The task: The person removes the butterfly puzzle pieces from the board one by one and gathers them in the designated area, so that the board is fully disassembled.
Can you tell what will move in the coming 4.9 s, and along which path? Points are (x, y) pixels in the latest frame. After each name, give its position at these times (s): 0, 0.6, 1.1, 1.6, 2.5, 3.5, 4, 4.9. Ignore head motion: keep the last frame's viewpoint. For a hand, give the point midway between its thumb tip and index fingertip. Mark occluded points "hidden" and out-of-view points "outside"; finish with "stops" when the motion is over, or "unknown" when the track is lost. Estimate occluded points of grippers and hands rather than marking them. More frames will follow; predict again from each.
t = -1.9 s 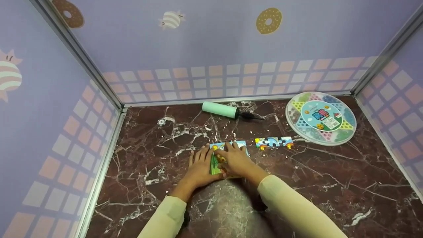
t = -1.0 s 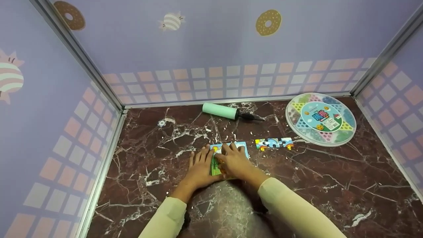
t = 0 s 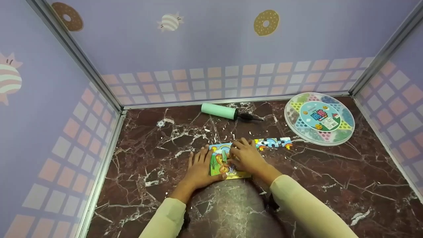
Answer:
green and yellow wing puzzle piece: (227, 157) (243, 154) (250, 153) (258, 153) (261, 154) stops
right hand: (227, 156) (239, 154) (246, 151) (255, 152) (258, 153) (258, 153) (256, 154) (227, 157)

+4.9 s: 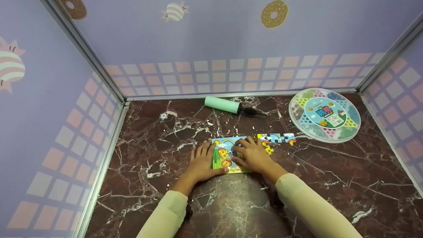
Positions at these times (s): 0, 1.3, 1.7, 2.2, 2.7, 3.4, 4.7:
purple butterfly face puzzle piece: (233, 153) (231, 154) (231, 154) (232, 155) (233, 155) (235, 155) (256, 150)
right hand: (229, 151) (224, 152) (224, 152) (224, 153) (224, 152) (229, 157) (254, 153)

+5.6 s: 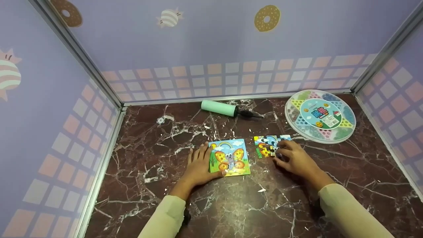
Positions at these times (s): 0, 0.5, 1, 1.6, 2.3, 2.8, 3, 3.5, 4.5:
right hand: (272, 154) (272, 155) (271, 155) (270, 155) (270, 155) (270, 155) (270, 155) (263, 153) (233, 156)

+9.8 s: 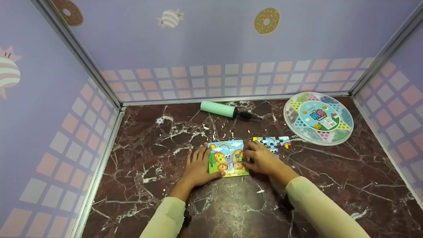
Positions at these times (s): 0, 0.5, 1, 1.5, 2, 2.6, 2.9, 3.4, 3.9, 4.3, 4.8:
yellow spotted wing puzzle piece: (243, 156) (250, 156) (265, 153) (278, 152) (288, 152) stops
right hand: (242, 159) (246, 156) (260, 154) (273, 152) (283, 151) (284, 153) (283, 154) (282, 154) (277, 151) (258, 150) (238, 155)

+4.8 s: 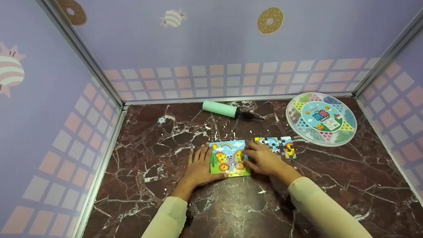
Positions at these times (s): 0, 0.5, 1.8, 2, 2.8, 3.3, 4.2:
right hand: (239, 155) (225, 162) (218, 165) stops

